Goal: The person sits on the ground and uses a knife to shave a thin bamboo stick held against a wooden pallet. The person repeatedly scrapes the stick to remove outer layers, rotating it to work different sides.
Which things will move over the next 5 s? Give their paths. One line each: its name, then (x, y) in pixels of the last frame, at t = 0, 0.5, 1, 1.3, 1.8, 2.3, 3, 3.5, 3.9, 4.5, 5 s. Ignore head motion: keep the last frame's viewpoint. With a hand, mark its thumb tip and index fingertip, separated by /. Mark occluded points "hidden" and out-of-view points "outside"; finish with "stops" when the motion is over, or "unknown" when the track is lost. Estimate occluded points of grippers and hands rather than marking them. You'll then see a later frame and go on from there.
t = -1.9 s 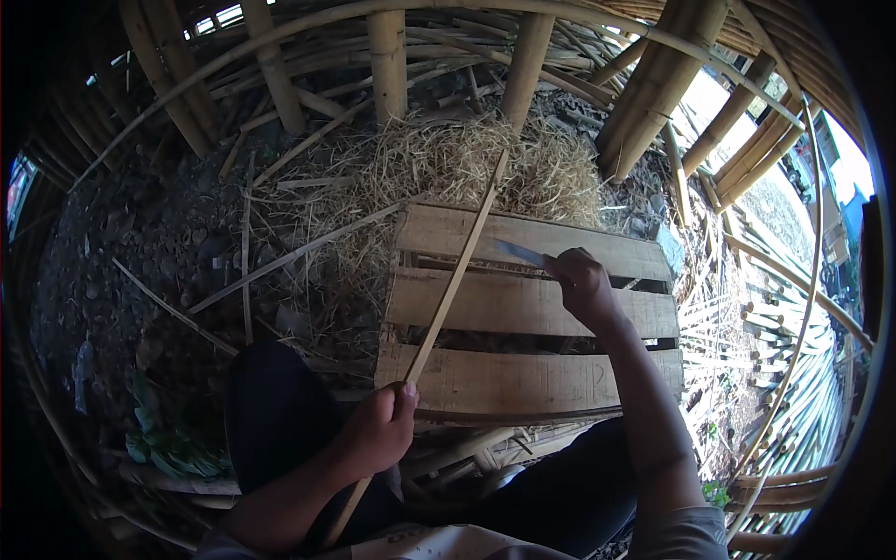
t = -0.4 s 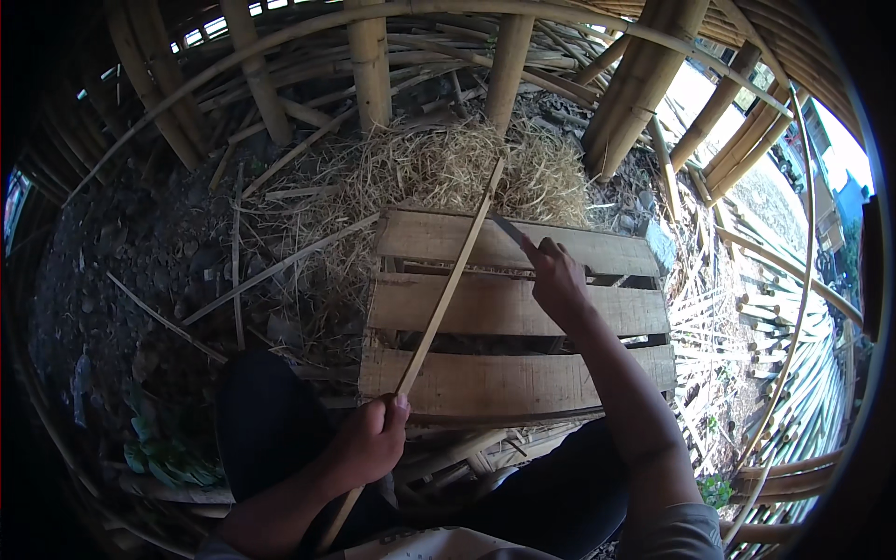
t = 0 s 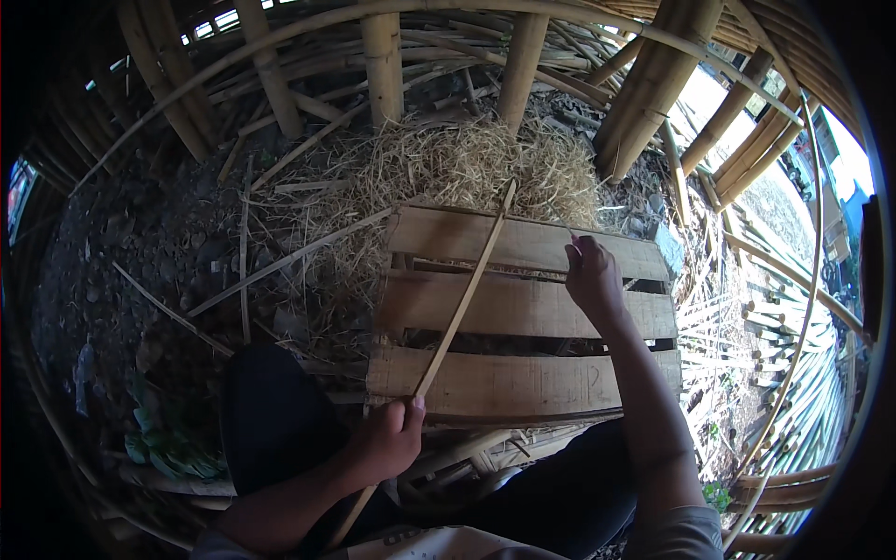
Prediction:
thin bamboo strip: (435, 361) (458, 371) (466, 374) (463, 373) (480, 378) (477, 379) (471, 378) (476, 379) (475, 378) (476, 368) (474, 365)
knife with pink handle: (575, 244) (507, 278) (518, 271) (512, 290) (538, 260) (527, 268) (494, 310) (501, 318) (512, 296) (495, 321) (534, 277)
left hand: (418, 399)/(413, 424) (448, 411)/(438, 427) (452, 419)/(439, 434) (450, 417)/(439, 436) (462, 424)/(451, 440) (461, 421)/(452, 439) (459, 419)/(452, 438) (462, 426)/(449, 438) (458, 424)/(448, 436) (455, 413)/(446, 428) (452, 411)/(436, 431)
right hand: (572, 252)/(568, 242) (519, 282)/(530, 309) (530, 266)/(551, 305) (520, 285)/(542, 317) (532, 269)/(552, 297) (527, 278)/(541, 298) (511, 298)/(526, 315) (515, 302)/(537, 321) (504, 318)/(526, 331) (496, 333)/(505, 342) (547, 289)/(560, 300)

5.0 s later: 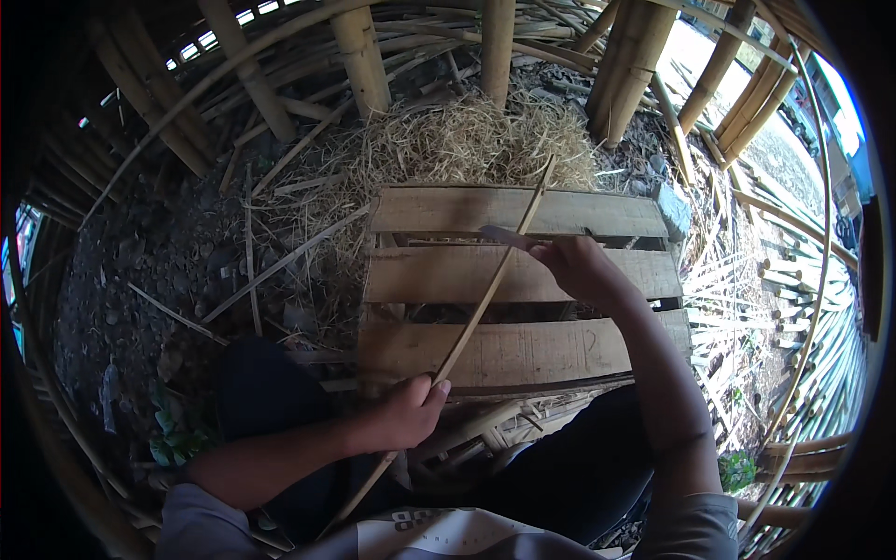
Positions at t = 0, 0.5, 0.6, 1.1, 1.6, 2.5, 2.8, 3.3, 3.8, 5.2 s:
thin bamboo strip: (466, 335) (457, 330) (457, 327) (398, 353) (406, 386) (408, 361) (406, 351) (409, 340) (431, 321) (377, 388)
knife with pink handle: (522, 242) (574, 276) (570, 293) (604, 301) (559, 340) (557, 302) (558, 308) (549, 377) (516, 389) (516, 380)
slatted wooden crate: (521, 280) (521, 282) (521, 280) (513, 285) (515, 296) (527, 307) (534, 299) (533, 307) (539, 294) (485, 359)
left hand: (446, 382)/(433, 404) (454, 351)/(426, 369) (453, 348)/(427, 358) (395, 391)/(398, 405) (427, 386)/(417, 389) (440, 344)/(422, 348) (437, 341)/(423, 339) (439, 331)/(430, 318) (460, 309)/(437, 324) (385, 418)/(373, 414)
right hand: (536, 253)/(553, 265) (568, 302)/(591, 282) (575, 304)/(596, 290) (612, 295)/(623, 296) (560, 354)/(585, 340) (547, 347)/(571, 303) (562, 346)/(582, 312) (567, 397)/(571, 372) (535, 386)/(536, 382) (516, 405)/(540, 394)

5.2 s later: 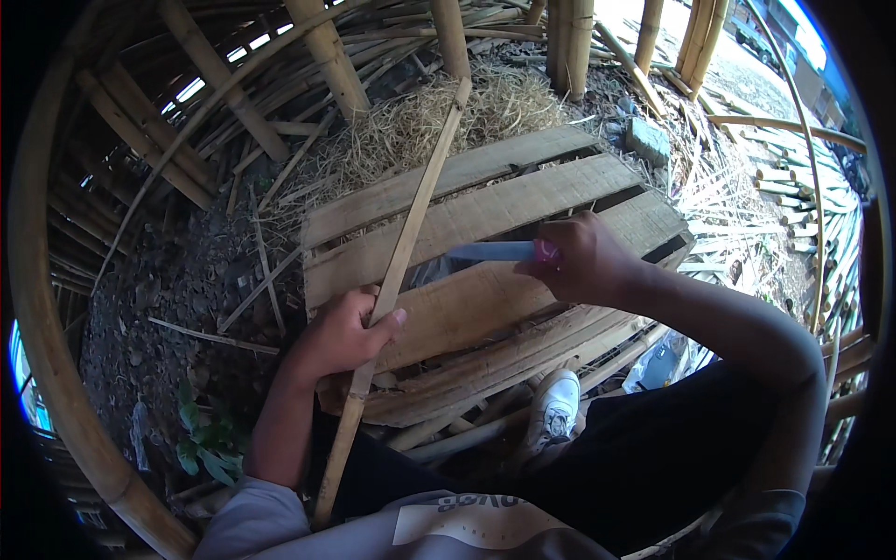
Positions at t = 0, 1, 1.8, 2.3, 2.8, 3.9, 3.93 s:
thin bamboo strip: (389, 291) (340, 209) (554, 309) (406, 259) (440, 260) (472, 316) (471, 316)
knife with pink handle: (518, 251) (521, 155) (521, 149) (563, 149) (523, 247) (517, 320) (516, 318)
slatted wooden crate: (490, 259) (482, 216) (467, 224) (476, 227) stops
short thick bamboo pole: (427, 427) (427, 427) (427, 427) (427, 427) (475, 396) (438, 435) (438, 434)
left hand: (401, 318)/(391, 326) (388, 170)/(378, 182) (476, 382)/(461, 387) (439, 252)/(442, 224) (502, 380)/(477, 380) (507, 410)/(505, 399) (509, 412)/(506, 401)
right hand: (526, 275)/(547, 261) (528, 166)/(547, 184) (523, 153)/(543, 164) (556, 174)/(580, 159) (528, 265)/(524, 222) (533, 300)/(531, 281) (534, 301)/(531, 282)

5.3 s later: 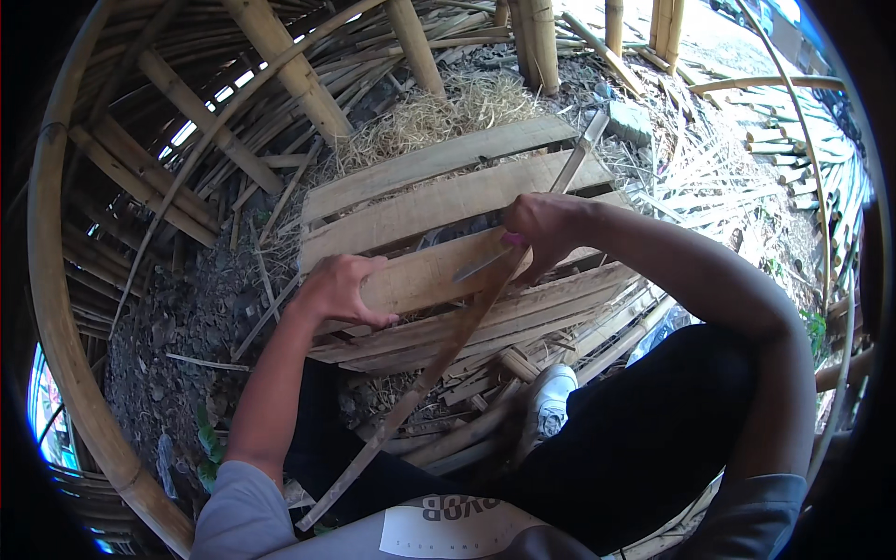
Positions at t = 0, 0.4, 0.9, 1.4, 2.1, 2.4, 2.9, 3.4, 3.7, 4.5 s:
thin bamboo strip: (472, 315) (541, 314) (524, 296) (466, 250) (432, 237) (445, 247) (443, 273) (423, 284) (455, 270) (455, 239)
knife with pink handle: (497, 255) (547, 225) (569, 224) (486, 149) (449, 189) (477, 156) (462, 219) (451, 194) (485, 180) (486, 119)
slatted wooden crate: (462, 245) (483, 261) stops
left hand: (393, 322)/(383, 266) (456, 337)/(424, 279) (478, 374)/(476, 316) (408, 368)/(423, 325) (429, 234)/(449, 256) (422, 300)/(437, 270) (403, 375)/(407, 328) (402, 373)/(407, 325) (408, 369)/(414, 326) (415, 318)/(436, 296)
right hand: (524, 283)/(525, 244) (587, 259)/(569, 216) (574, 232)/(579, 197) (505, 187)/(518, 136) (459, 205)/(474, 194) (485, 174)/(496, 165) (479, 227)/(477, 211) (469, 202)/(479, 202) (491, 183)/(522, 208) (478, 138)/(508, 165)

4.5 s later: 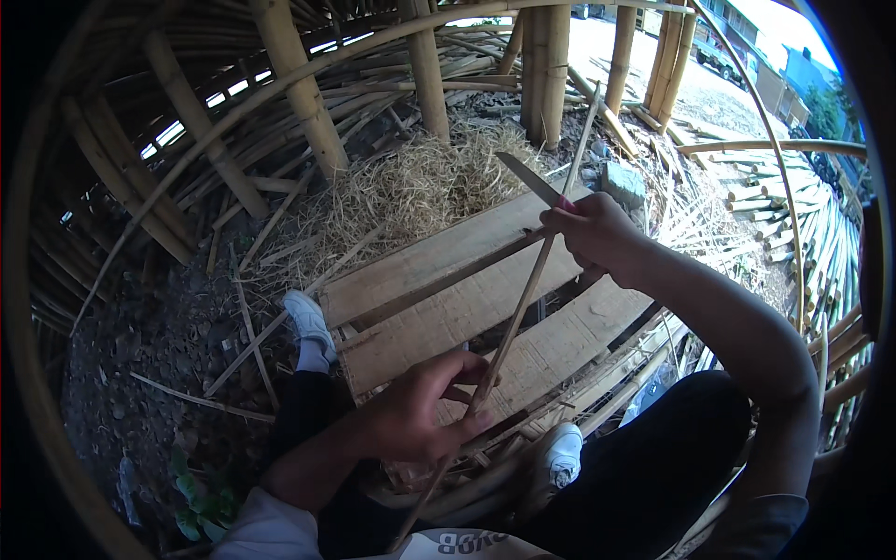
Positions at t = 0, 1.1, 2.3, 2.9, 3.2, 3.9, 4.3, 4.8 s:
thin bamboo strip: (517, 319) (338, 363) (290, 368) (473, 353) (471, 326) (459, 325) (441, 349) (403, 334)
knife with pink handle: (549, 195) (514, 324) (483, 358) (485, 307) (505, 259) (486, 260) (484, 274) (469, 260)
slatted wooden crate: (497, 322) (490, 317) (475, 318) stops
left hand: (484, 402)/(494, 375) (366, 395)/(356, 398) (308, 368)/(308, 364) (474, 418)/(471, 391) (432, 414)/(434, 365) (437, 393)/(427, 366) (434, 371)/(435, 341) (395, 345)/(395, 329)
right hand: (539, 213)/(563, 243) (553, 334)/(524, 307) (506, 410)/(507, 352) (513, 308)/(506, 301) (508, 263)/(508, 257) (490, 275)/(500, 255) (496, 278)/(501, 273) (482, 267)/(483, 259)

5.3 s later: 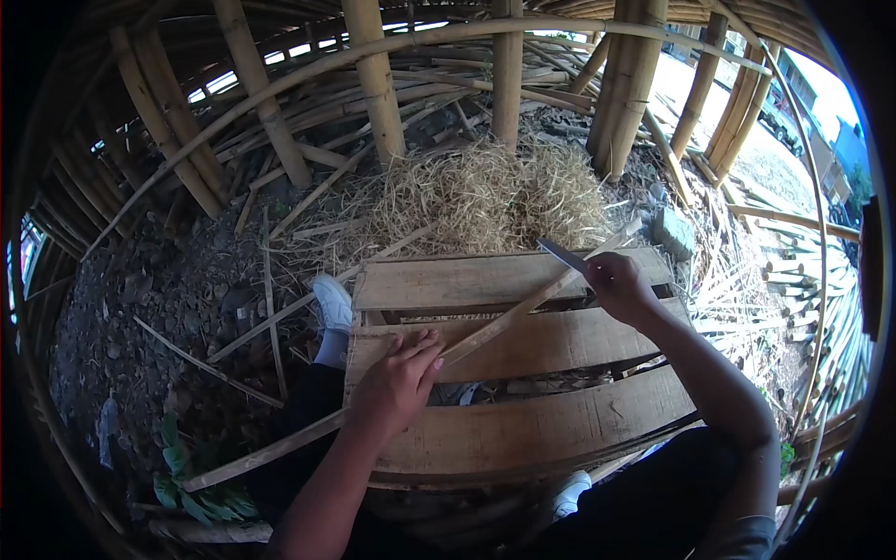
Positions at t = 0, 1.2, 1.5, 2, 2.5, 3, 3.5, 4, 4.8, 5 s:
thin bamboo strip: (441, 360) (451, 357) (452, 356) (453, 356) (448, 358) (446, 363) (447, 362) (461, 369) (433, 406) (426, 411)
knife with pink handle: (577, 263) (559, 283) (551, 279) (541, 294) (554, 290) (547, 283) (538, 305) (563, 266) (546, 287) (552, 281)
left hand: (439, 362)/(439, 342) (445, 365)/(442, 351) (448, 366)/(448, 352) (451, 363)/(451, 350) (451, 361)/(451, 347) (449, 364)/(449, 352) (449, 370)/(448, 356) (423, 410)/(403, 418) (420, 424)/(402, 437) (421, 424)/(404, 439)
right hand: (587, 271)/(591, 272) (570, 281)/(579, 292) (563, 278)/(574, 289) (549, 295)/(557, 300) (555, 290)/(567, 298) (551, 286)/(560, 291) (540, 322)/(550, 289) (567, 286)/(577, 280) (550, 287)/(571, 320) (554, 278)/(576, 312)

